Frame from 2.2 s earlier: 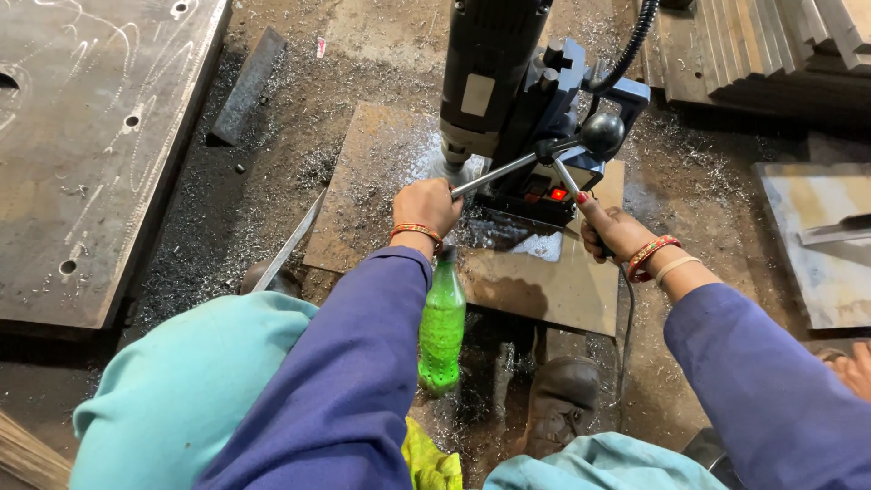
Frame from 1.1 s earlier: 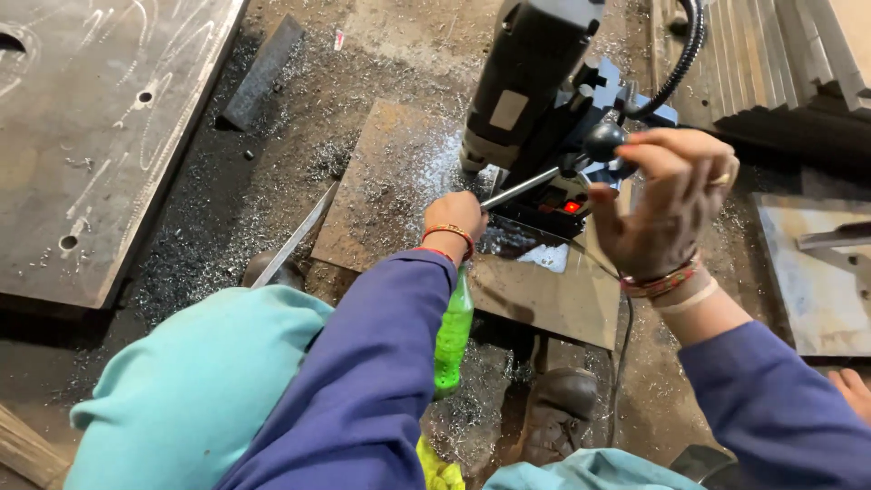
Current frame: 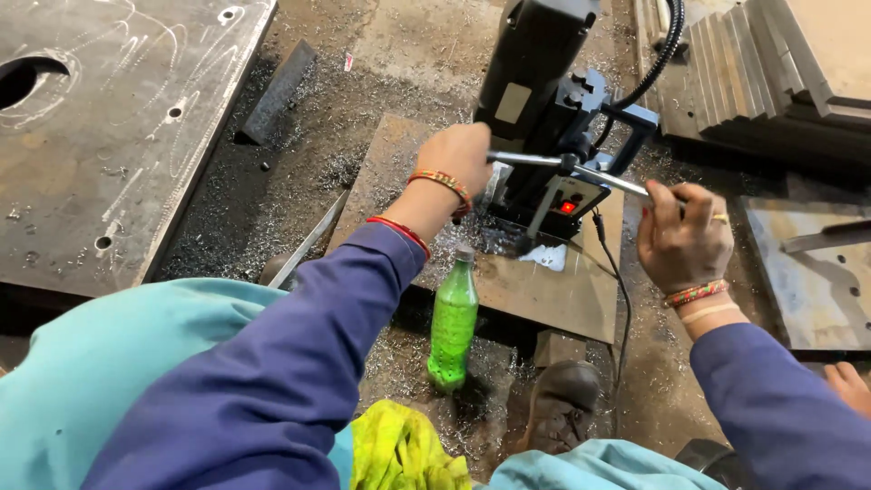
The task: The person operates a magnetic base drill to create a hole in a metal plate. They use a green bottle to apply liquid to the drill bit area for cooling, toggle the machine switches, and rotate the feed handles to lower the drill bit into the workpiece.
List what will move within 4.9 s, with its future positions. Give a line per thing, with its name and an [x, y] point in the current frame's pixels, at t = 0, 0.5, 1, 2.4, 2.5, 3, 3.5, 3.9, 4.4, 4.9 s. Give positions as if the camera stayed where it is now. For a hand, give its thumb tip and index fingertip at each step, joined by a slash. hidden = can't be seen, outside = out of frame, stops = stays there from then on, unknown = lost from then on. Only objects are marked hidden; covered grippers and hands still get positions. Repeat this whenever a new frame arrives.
magnetic base drill with three-spoke feed handle: [551, 120] [559, 117] [573, 119] [587, 122] [584, 121] [575, 116] [578, 118] [569, 117] [569, 116] [564, 110]
long flat metal file: [309, 241] [309, 241] [309, 241] [309, 241] [309, 241] [325, 236] [336, 194] [411, 248] [410, 266] [410, 266]
left hand: [484, 160]/[477, 152] [645, 151]/[663, 118] [749, 217]/[758, 202] [448, 260]/[455, 254] [371, 243]/[370, 225] [304, 272]/[292, 278] [323, 237]/[322, 247] [388, 300]/[375, 290] [568, 276]/[571, 265] [580, 254]/[587, 248]
right hand: [651, 206]/[655, 189] [606, 270]/[627, 225] [568, 387]/[580, 376] [627, 210]/[655, 231] [620, 216]/[649, 235] [641, 210]/[659, 218] [649, 211]/[663, 218] [640, 215]/[657, 219] [643, 217]/[662, 228] [640, 217]/[658, 227]

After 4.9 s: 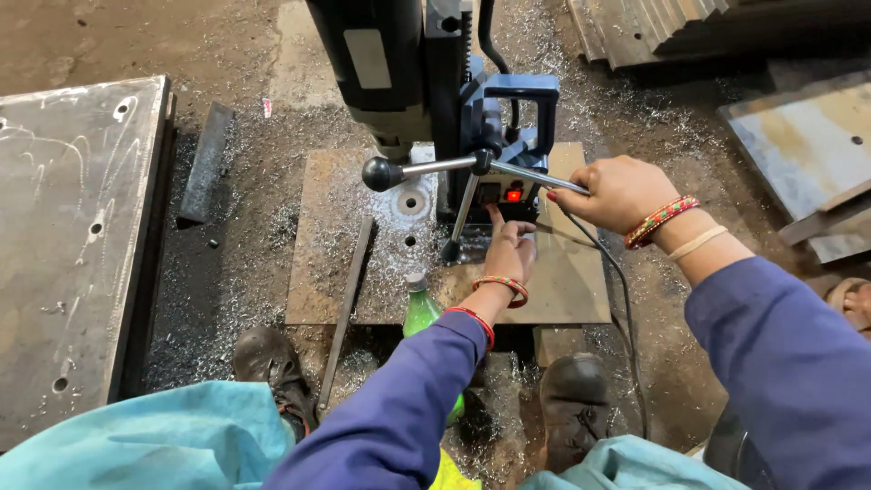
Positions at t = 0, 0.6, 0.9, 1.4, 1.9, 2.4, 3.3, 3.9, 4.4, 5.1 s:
magnetic base drill with three-spoke feed handle: [442, 112] [455, 114] [461, 110] [463, 109] stops
long flat metal file: [347, 310] [347, 310] [359, 278] [353, 285] [341, 243] [342, 225] [364, 209] [397, 224] stops
left hand: [527, 242]/[532, 232] [391, 297]/[392, 288] [345, 333]/[336, 349] [348, 332]/[347, 341] [354, 300]/[360, 308] [352, 290]/[364, 294] [372, 279]/[381, 281] [408, 279]/[413, 277] [399, 278]/[412, 279] [399, 281]/[410, 281]

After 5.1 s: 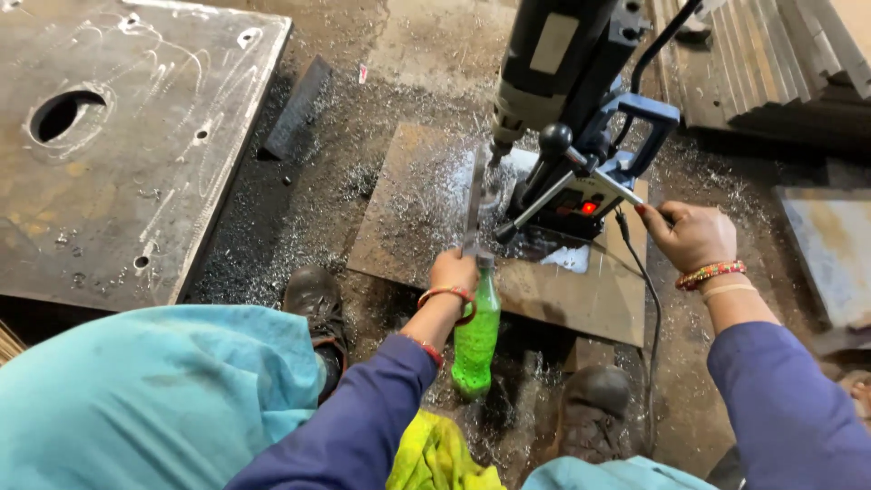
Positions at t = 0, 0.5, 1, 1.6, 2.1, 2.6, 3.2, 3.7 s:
magnetic base drill with three-spoke feed handle: [578, 109] [580, 117] [581, 115] [588, 119] [589, 112] [615, 114] [577, 110] [575, 114]
long flat metal file: [474, 204] [419, 214] [483, 192] [412, 226] [479, 224] [451, 220] [408, 231] [408, 231]
left hand: [469, 257]/[477, 261] [373, 228]/[376, 232] [444, 231]/[452, 221] [370, 241]/[383, 234] [443, 261]/[451, 245] [432, 259]/[436, 237] [568, 303]/[566, 281] [630, 246]/[608, 241]
right hand: [638, 210]/[656, 222] [641, 215]/[657, 226] [642, 215]/[659, 229] [652, 220]/[668, 231] [653, 227]/[665, 236] [669, 232]/[675, 245] [638, 223]/[648, 233] [651, 224]/[664, 238]

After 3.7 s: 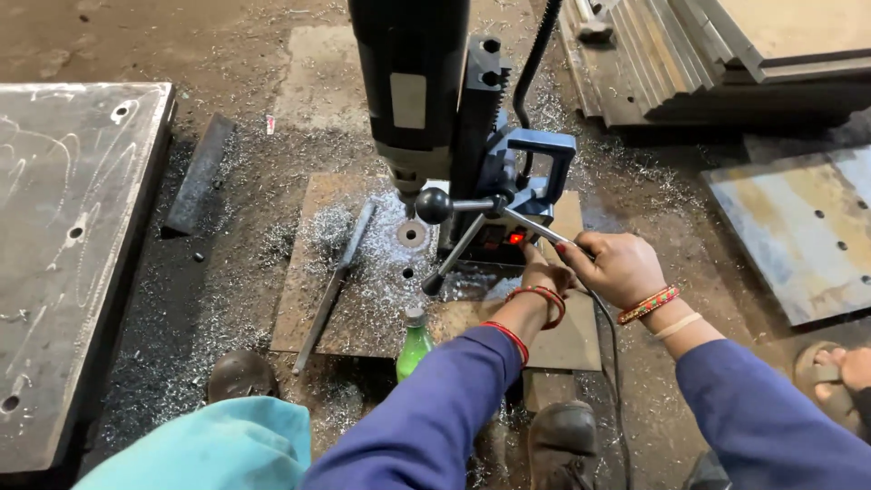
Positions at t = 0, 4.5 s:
magnetic base drill with three-spoke feed handle: [465, 143] [501, 114]
left hand: [562, 260]/[544, 255] [347, 27]/[344, 27]
right hand: [563, 248]/[581, 259] [549, 221]/[568, 234]

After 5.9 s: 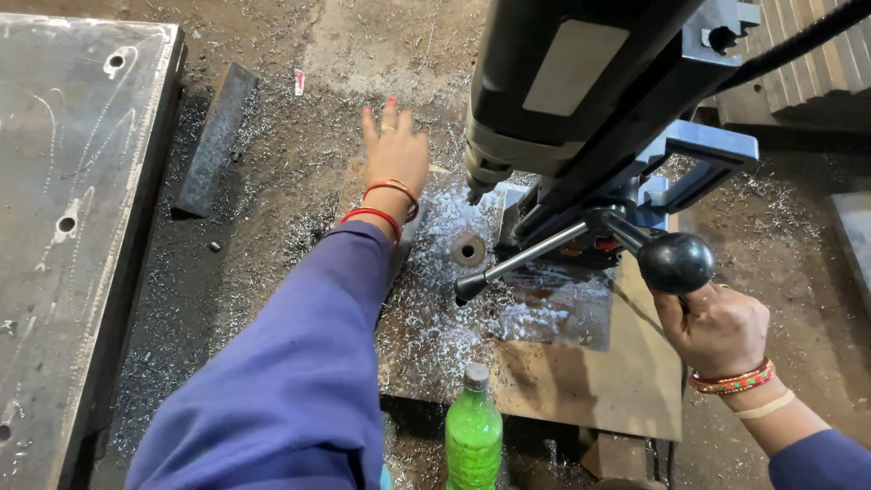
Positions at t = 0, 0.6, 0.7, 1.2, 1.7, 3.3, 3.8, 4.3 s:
magnetic base drill with three-spoke feed handle: [612, 136] [611, 138] [608, 138] [609, 137] [606, 139] [592, 130] [598, 129] [605, 151]
left hand: [420, 145]/[418, 142] [436, 195]/[463, 156] [439, 185]/[461, 157] [439, 214]/[466, 194] [431, 185]/[462, 145] unknown
right hand: [657, 282]/[672, 292] [658, 285]/[670, 290] [659, 284]/[670, 291] [661, 285]/[670, 290] [657, 287]/[677, 305] [642, 294]/[649, 309] [656, 286]/[666, 306] [717, 276]/[748, 266]

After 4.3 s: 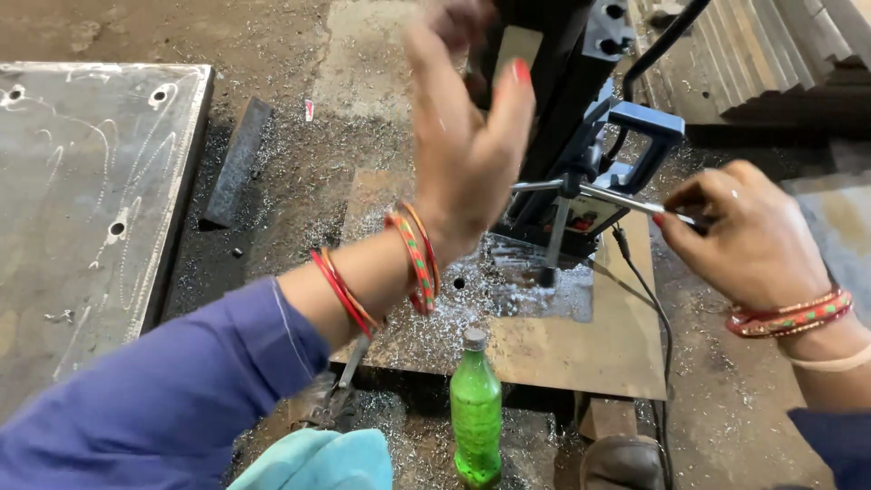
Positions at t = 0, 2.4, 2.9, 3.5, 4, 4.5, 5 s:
magnetic base drill with three-spoke feed handle: [561, 129] [545, 146] [546, 146] [545, 144] [545, 145] stops
right hand: [658, 217]/[681, 207] [629, 238]/[645, 247] [638, 238]/[668, 253] [638, 234]/[673, 251] [651, 225]/[680, 235] [661, 217]/[658, 197] [656, 226]/[655, 207]

